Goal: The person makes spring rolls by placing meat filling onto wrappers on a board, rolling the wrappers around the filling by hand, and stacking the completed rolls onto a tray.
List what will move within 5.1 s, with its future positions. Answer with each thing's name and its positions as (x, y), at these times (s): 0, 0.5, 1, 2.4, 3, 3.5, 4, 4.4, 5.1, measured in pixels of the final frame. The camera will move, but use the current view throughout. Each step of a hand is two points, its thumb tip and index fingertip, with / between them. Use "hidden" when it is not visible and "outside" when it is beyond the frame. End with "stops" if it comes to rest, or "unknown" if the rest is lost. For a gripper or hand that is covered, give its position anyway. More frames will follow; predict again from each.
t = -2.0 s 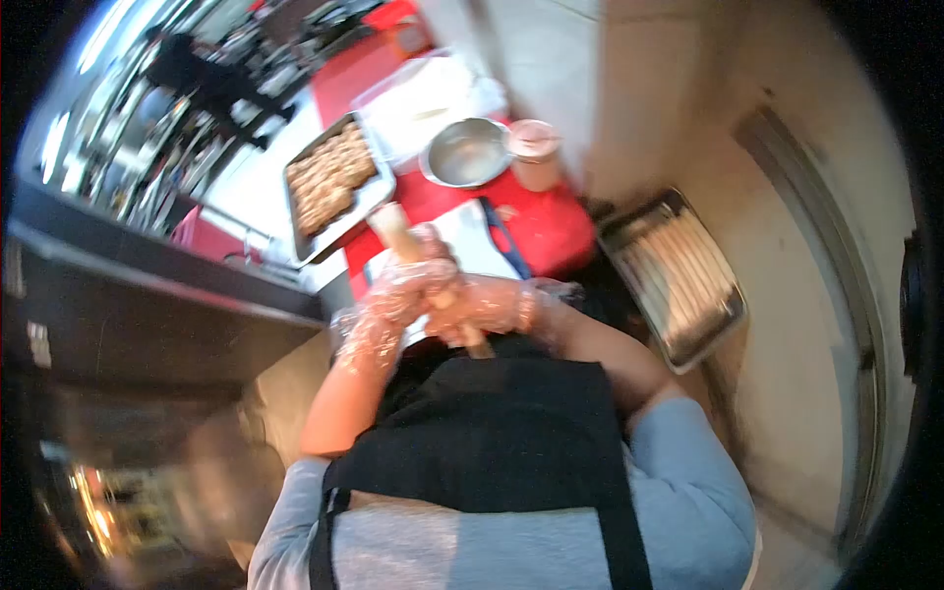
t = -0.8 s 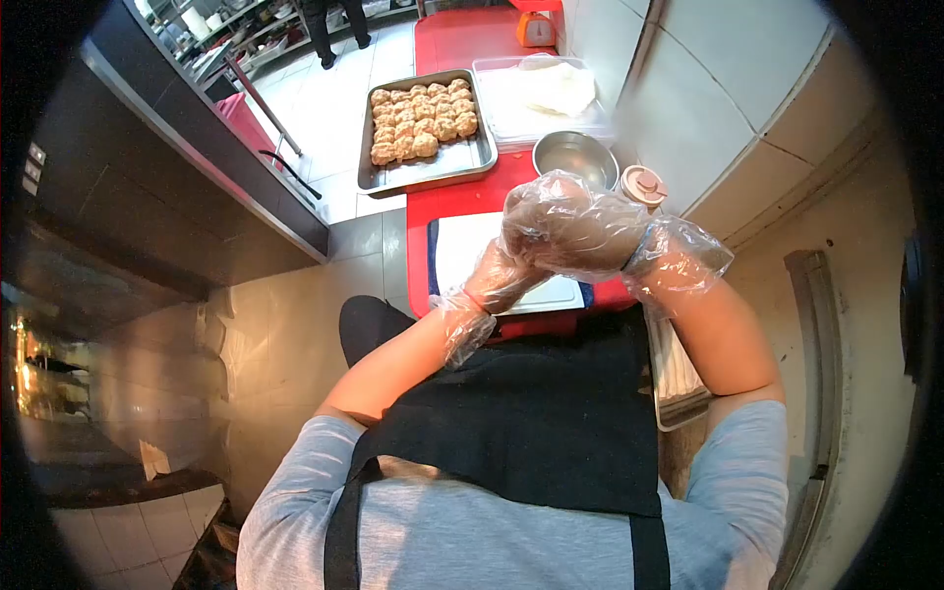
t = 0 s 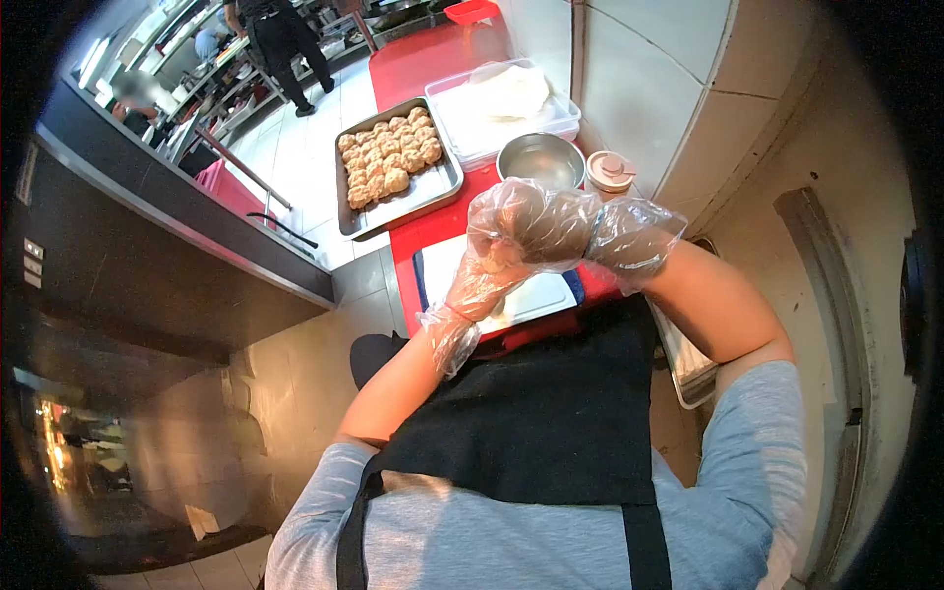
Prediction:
long pale spring roll: (499, 280) (496, 275) (498, 283) (489, 269) (496, 237) (472, 264) (488, 277) (499, 280) (507, 288)
left hand: (538, 263)/(512, 200) (532, 258)/(525, 237) (532, 268)/(533, 254) (514, 231)/(497, 243) (499, 311)/(466, 257) (497, 257)/(490, 259) (505, 255)/(497, 255) (516, 266)/(512, 247) (478, 260)/(497, 243)
right hand: (492, 260)/(495, 254) (502, 249)/(496, 227) (515, 278)/(502, 249) (527, 265)/(519, 222) (489, 248)/(467, 225) (486, 299)/(477, 288) (518, 248)/(512, 230) (488, 267)/(483, 254) (521, 221)/(539, 219)

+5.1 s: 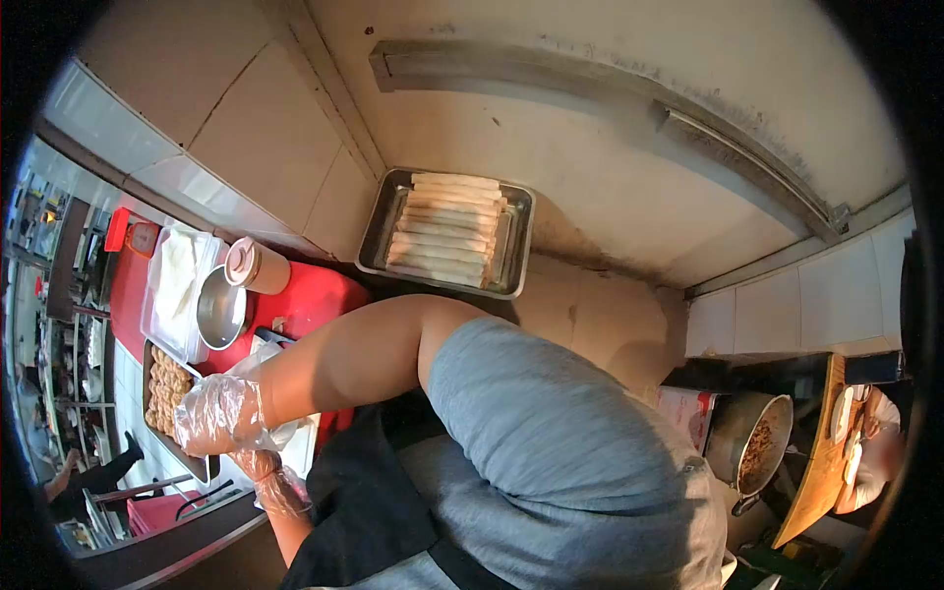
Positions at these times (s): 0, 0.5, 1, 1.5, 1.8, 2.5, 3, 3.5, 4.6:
long pale spring roll: (267, 430) (267, 436) (262, 428) (242, 435) (262, 436) (278, 431) (275, 435) (430, 213) (435, 217)
left hand: (250, 424)/(240, 406) (249, 420)/(249, 419) (237, 419)/(233, 401) (207, 450)/(207, 445) (250, 483)/(239, 479) (283, 436)/(272, 434) (277, 448)/(263, 435) (301, 437)/(276, 426) (302, 429)/(276, 421)
right hand: (199, 418)/(203, 403) (244, 454)/(220, 451) (209, 450)/(206, 445) (183, 415)/(175, 408) (268, 376)/(259, 362) (289, 422)/(280, 422) (285, 430)/(280, 427) (427, 212)/(419, 209) (435, 237)/(441, 209)

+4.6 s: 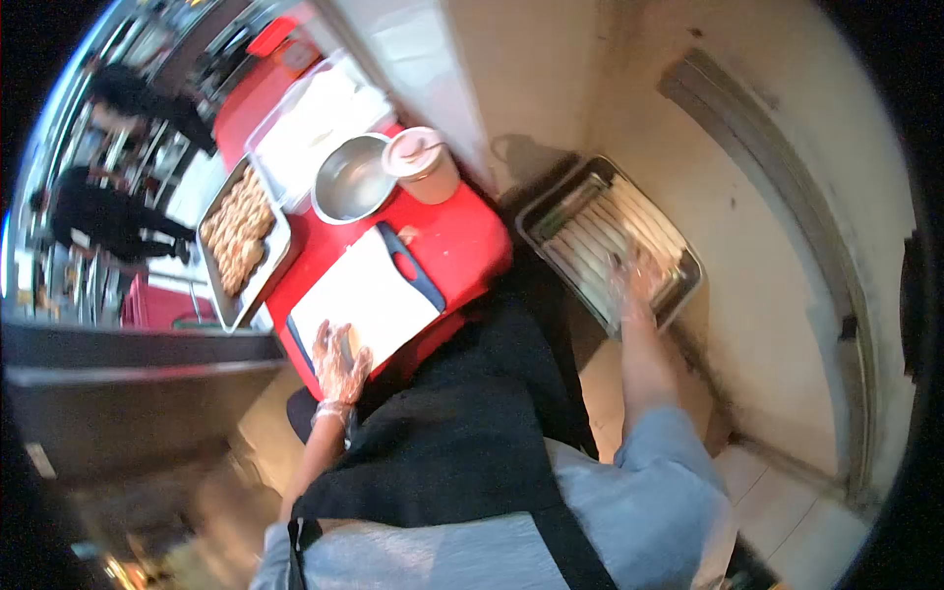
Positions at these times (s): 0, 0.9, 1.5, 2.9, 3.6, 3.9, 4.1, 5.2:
thin round white wrapper with small hole: (326, 112) (313, 109) (256, 75) (350, 309) (352, 308) (354, 296) (359, 295) (337, 314)
thin round white wrapper: hidden (332, 101) (280, 60) (372, 290) (372, 290) (373, 280) (370, 285) (345, 307)
left hand: (367, 351)/(344, 326) (343, 347)/(322, 317) (342, 349)/(316, 318) (302, 339)/(299, 326) (306, 359)/(291, 351) (318, 325)/(306, 316) (322, 320)/(308, 309) (363, 323)/(355, 315)
right hand: (608, 255)/(628, 233) (294, 141)/(290, 133) (185, 86)/(182, 84) (308, 338)/(307, 329) (353, 394)/(322, 362) (357, 393)/(325, 352) (358, 337)/(350, 313) (366, 312)/(362, 308)

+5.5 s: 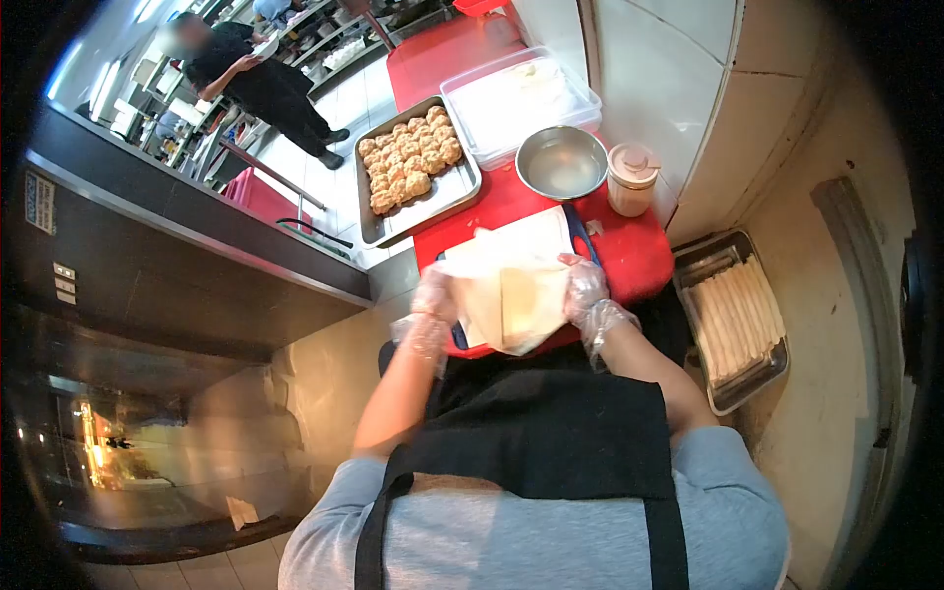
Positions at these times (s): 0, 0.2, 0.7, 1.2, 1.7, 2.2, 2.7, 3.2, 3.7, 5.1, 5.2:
thin round white wrapper with small hole: (525, 305) (566, 301) (598, 297) (477, 251) (511, 283) (448, 218) (498, 273) (495, 276) (498, 276) (528, 274) (533, 271)
thin round white wrapper: (475, 294) (406, 275) (491, 85) (513, 100) stops
left hand: (447, 264)/(458, 262) (367, 226)/(391, 222) (453, 24)/(433, 26) (393, 255)/(430, 245) (471, 280)/(463, 257) (439, 273)/(427, 271) (469, 330)/(471, 324) (493, 331)/(490, 310) (492, 343)/(485, 333) (470, 282)/(454, 266) (478, 269)/(460, 251)
right hand: (562, 264)/(555, 255) (600, 258)/(592, 252) (636, 293)/(630, 285) (540, 229)/(521, 213) (528, 257)/(525, 226) (522, 222)/(511, 221) (565, 298)/(556, 293) (525, 324)/(518, 287) (525, 335)/(516, 334) (592, 283)/(590, 263) (590, 272)/(596, 243)

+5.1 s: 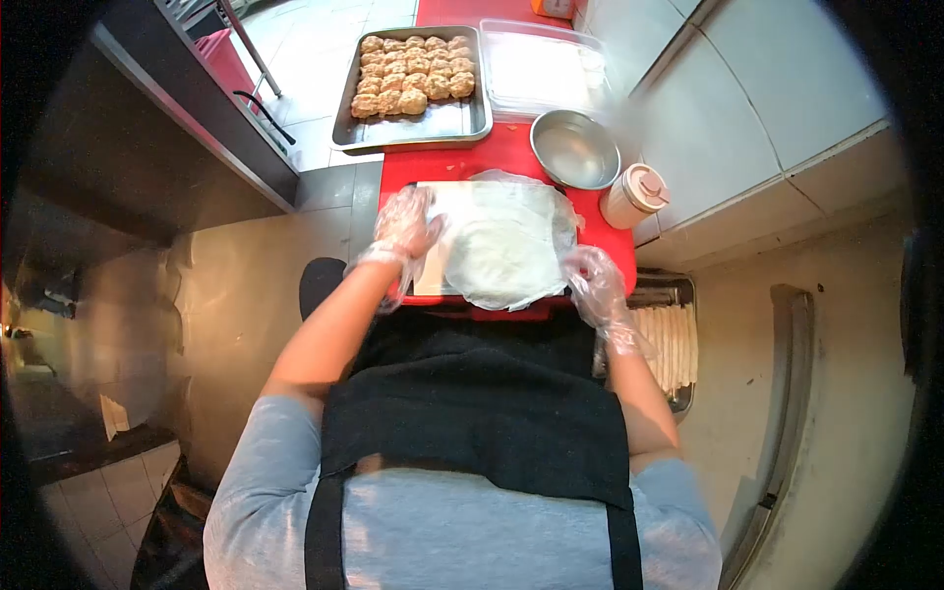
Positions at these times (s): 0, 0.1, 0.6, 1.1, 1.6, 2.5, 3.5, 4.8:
thin round white wrapper with small hole: (506, 242) (509, 240) (481, 237) (489, 231) (483, 230) (502, 228) (484, 236) (478, 235)
left hand: (440, 227)/(427, 204) (450, 216)/(437, 189) (405, 253)/(405, 239) (436, 237)/(440, 206) (438, 298)/(438, 268) (474, 180)/(467, 171) (410, 258)/(421, 252) (409, 239)/(413, 209)
right hand: (566, 276)/(570, 256) (565, 264)/(581, 240) (541, 212)/(536, 205) (551, 241)/(554, 234) (549, 208)/(559, 197) (559, 225)/(568, 193) (551, 267)/(546, 267) (463, 159)/(457, 119)

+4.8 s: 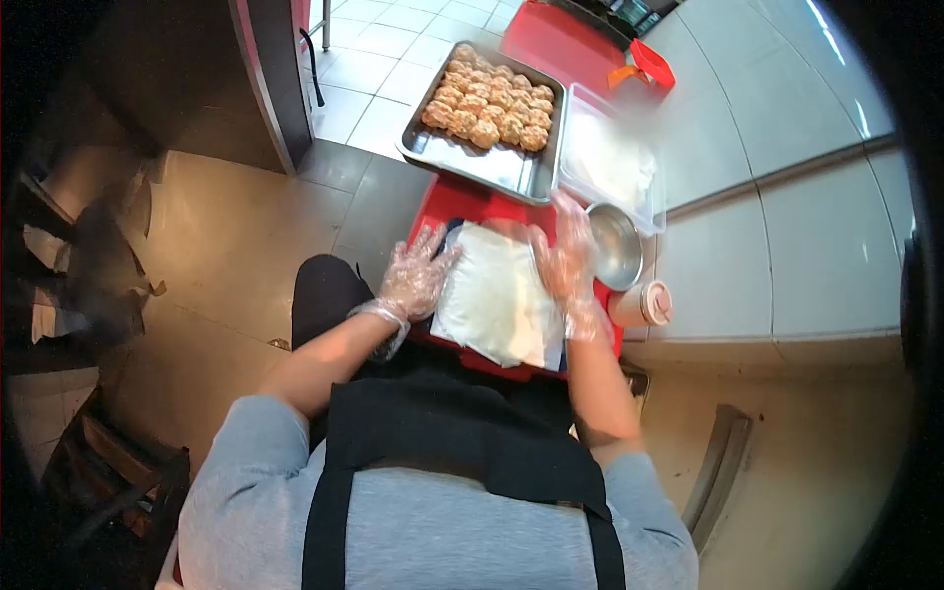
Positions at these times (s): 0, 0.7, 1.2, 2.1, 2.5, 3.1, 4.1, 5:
ball of meat filling: (484, 134) (485, 141) (499, 150) (514, 311) (507, 307) (514, 309) (540, 317) (538, 313)
left hand: (441, 276)/(455, 248) (441, 271)/(457, 247) (439, 272)/(454, 246) (514, 322)/(519, 305) (499, 319)/(509, 291) (499, 321)/(509, 283) (534, 322)/(534, 313) (533, 322)/(549, 300)
right hand: (538, 232)/(551, 194) (484, 148)/(492, 133) (492, 155)/(494, 143) (522, 321)/(525, 310) (514, 323)/(518, 297) (523, 323)/(531, 304) (547, 327)/(555, 314) (549, 327)/(551, 316)

